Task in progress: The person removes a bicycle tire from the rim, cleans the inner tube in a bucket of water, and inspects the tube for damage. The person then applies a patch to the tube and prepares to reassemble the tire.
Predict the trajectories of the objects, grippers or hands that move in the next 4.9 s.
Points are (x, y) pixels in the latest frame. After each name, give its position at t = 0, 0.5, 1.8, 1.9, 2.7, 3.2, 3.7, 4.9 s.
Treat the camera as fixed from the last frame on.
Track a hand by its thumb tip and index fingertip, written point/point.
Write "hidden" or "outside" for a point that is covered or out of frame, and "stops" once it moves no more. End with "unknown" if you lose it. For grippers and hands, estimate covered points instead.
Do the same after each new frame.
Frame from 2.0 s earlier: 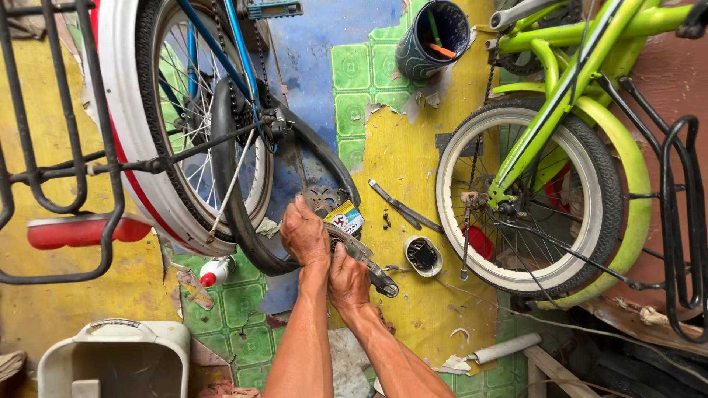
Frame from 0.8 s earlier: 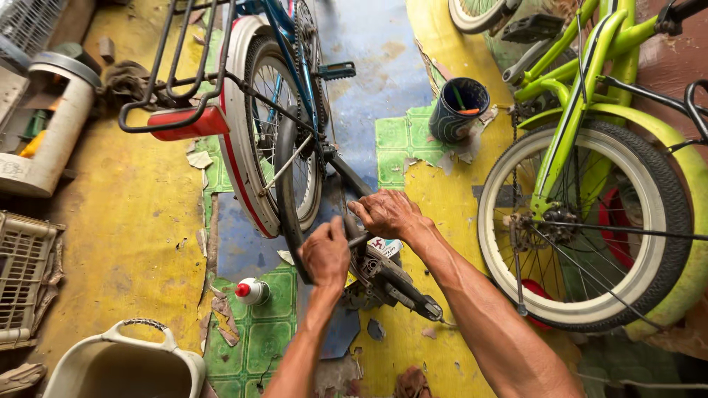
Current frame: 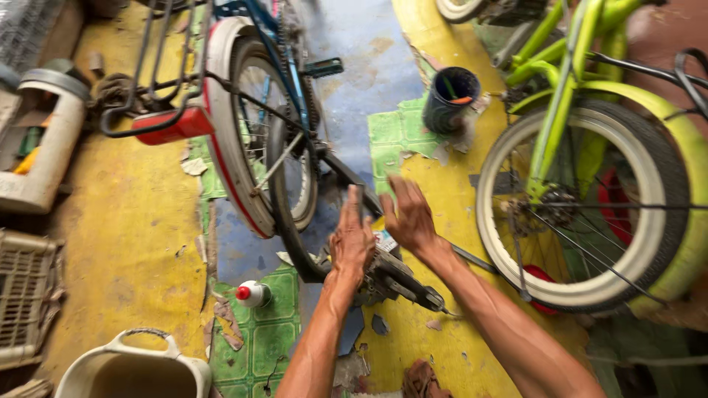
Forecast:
metal patch press with T-handle: (378, 271) (372, 272) (363, 272) (361, 271) (362, 273) (366, 272) (364, 273) (365, 266)
left hand: (366, 223)/(349, 190) (372, 204)/(347, 181) (349, 231)/(367, 209) (368, 241)/(341, 241) (358, 209)/(351, 212) (357, 230)/(347, 203) (353, 241)/(358, 219) (372, 219)/(369, 210)
right hand: (385, 196)/(388, 179) (380, 268)/(380, 253) (377, 267)/(380, 258) (376, 268)/(381, 261) (381, 274)/(386, 267) (381, 278)/(387, 272) (383, 281)/(389, 272) (385, 263)/(390, 259)

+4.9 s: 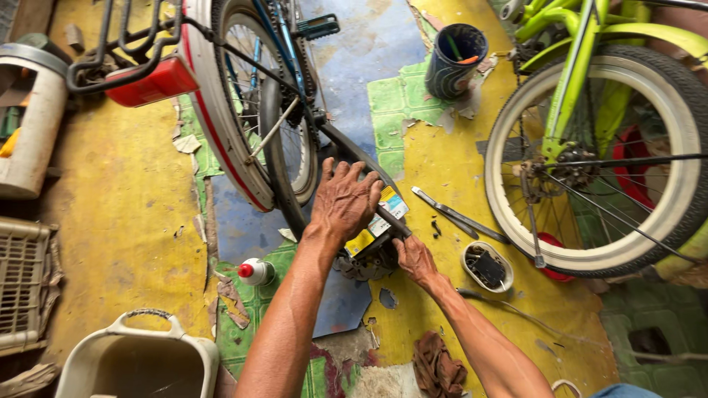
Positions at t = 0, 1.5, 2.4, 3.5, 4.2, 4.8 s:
black inner tube: (288, 205) (288, 205) (288, 205) (313, 220) (306, 213) (307, 209)
metal patch press with T-handle: (371, 238) (375, 246) (382, 244) (387, 277) stops
yellow printed tin sheet: (382, 217) (383, 241) (359, 279) (420, 282) (409, 285) (386, 269)
left hand: (377, 185)/(373, 176) (377, 184)/(373, 176) (376, 184)/(373, 175) (338, 249)/(342, 247) (360, 252)/(367, 245) (373, 240)/(376, 228)
right hand: (391, 235)/(396, 231) (416, 248)/(417, 255) (370, 308)/(369, 309) (451, 290)/(453, 288) (441, 292)/(444, 289) (381, 258)/(383, 255)

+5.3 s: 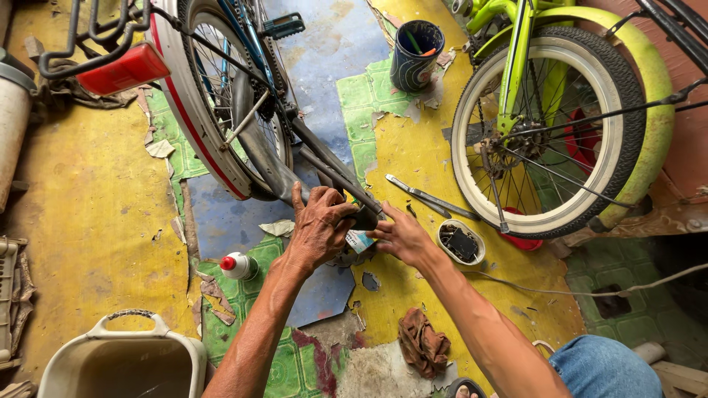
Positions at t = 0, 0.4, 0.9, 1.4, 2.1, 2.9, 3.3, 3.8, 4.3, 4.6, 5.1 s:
black inner tube: (290, 186) (287, 183) (299, 189) (307, 187) (313, 111) (293, 234) (296, 240) (294, 245) (300, 268) (296, 269) (293, 270)
metal patch press with T-handle: (354, 216) (354, 216) (354, 216) (354, 216) (354, 216) (327, 231) (331, 234) (343, 280) (461, 346) (538, 367) (592, 371)
left hand: (351, 223)/(357, 210) (350, 225)/(356, 214) (350, 226)/(368, 212) (372, 220)/(384, 215) (288, 98)/(290, 93) (266, 224)/(265, 218) (289, 246)/(286, 243) (271, 256)/(267, 250) (283, 268)/(284, 259) (279, 265)/(278, 260) (271, 269)/(272, 263)
right hand: (386, 204)/(382, 211) (375, 209)/(366, 208) (425, 187)/(396, 190) (381, 190)/(362, 192) (375, 167)/(371, 178) (332, 178)/(336, 176) (330, 179)/(338, 178) (361, 212)/(363, 220) (482, 312)/(482, 310) (591, 344)/(582, 334) outside

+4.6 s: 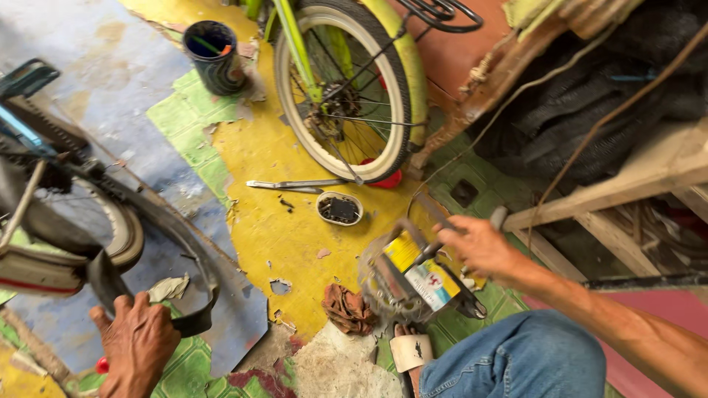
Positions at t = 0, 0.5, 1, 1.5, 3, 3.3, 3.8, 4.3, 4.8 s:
black inner tube: (190, 323) (191, 324) (183, 329) (182, 328) (193, 323) (201, 314) (205, 305) (168, 305) (140, 287)
metal patch press with T-handle: (415, 276) (460, 254) (473, 222) (473, 201) (459, 191) stops
crumpled brown rag: (347, 308) (347, 308) (347, 308) (347, 308) (347, 308) (347, 308) (347, 308) (383, 274) hidden
left hand: (165, 331)/(162, 326) (162, 339)/(160, 332) (152, 342)/(156, 335) (156, 337)/(148, 334) (139, 326)/(139, 327) (176, 327)/(178, 316) (183, 314)/(182, 306) (153, 322)/(155, 316) (147, 305)/(149, 299)
right hand: (444, 237)/(438, 232) (536, 195)/(529, 196) (551, 168)/(549, 172) (541, 146)/(545, 153) (526, 135)/(521, 140) (522, 130)/(519, 135) (379, 294)/(355, 270) (367, 266)/(346, 247) (221, 358)/(195, 337)

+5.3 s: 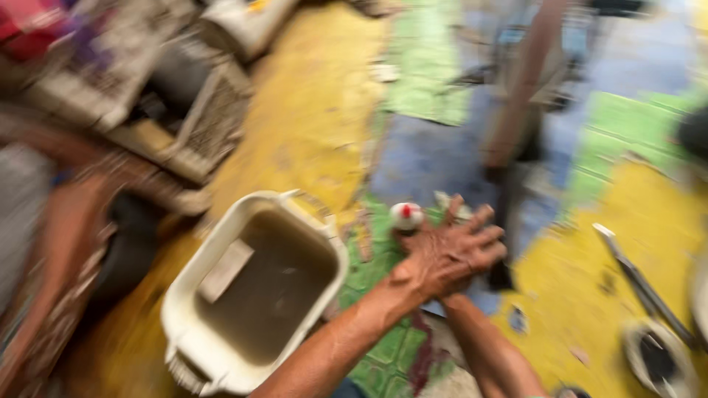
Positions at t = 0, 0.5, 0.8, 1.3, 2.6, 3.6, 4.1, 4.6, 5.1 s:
white bottle with red cap: (406, 218) (357, 283) (257, 343) outside hidden hidden hidden hidden hidden
white plastic water basin: (257, 290) (257, 290) (257, 290) (257, 290) (256, 290) (333, 281) (383, 268) (427, 259) (432, 256)
left hand: (465, 259)/(485, 246) (378, 307)/(348, 267) (283, 340)/(270, 328) outside (206, 329)/(189, 345) (263, 301)/(246, 310) (307, 269)/(288, 276) (345, 248)/(330, 249) (355, 249)/(339, 250)
right hand: (390, 230)/(413, 207) (367, 296)/(366, 264) (328, 331)/(304, 287) (343, 296)/(332, 268) (339, 246)/(338, 250) (425, 281)/(425, 279) (467, 290)/(469, 295) (508, 300)/(506, 296) (544, 326)/(540, 308)

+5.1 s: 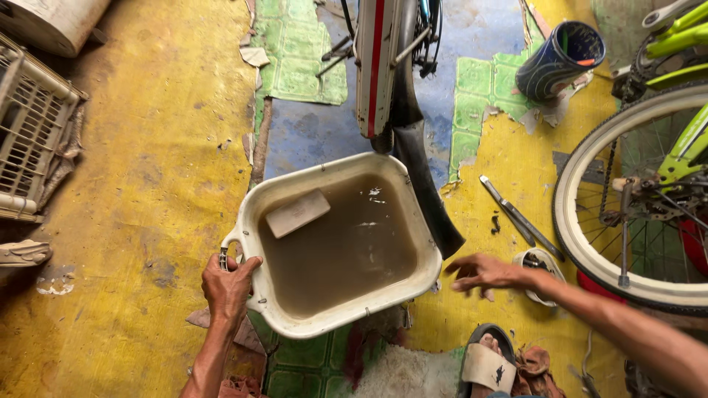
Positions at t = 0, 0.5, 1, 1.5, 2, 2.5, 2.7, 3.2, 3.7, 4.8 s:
black inner tube: (426, 193) (426, 193) (400, 209) (375, 214) (362, 212) (359, 211) (359, 212) (359, 215) (352, 216) (341, 211)
left hand: (255, 258)/(236, 265) (367, 240)/(391, 210) (359, 218)/(344, 226) (304, 226)/(303, 208) (316, 228)/(314, 211) (326, 231)/(327, 206) (327, 230)/(327, 205) (324, 232)/(328, 203) (326, 234)/(331, 203) (325, 237)/(322, 213)
right hand: (452, 280)/(447, 264) (426, 217)/(406, 196) (466, 207)/(465, 196) (403, 220)/(394, 206) (397, 216)/(392, 213) (397, 214)/(390, 210) (398, 213)/(393, 209) (397, 210)/(388, 204) (386, 226)/(370, 208) (345, 219)/(360, 218)

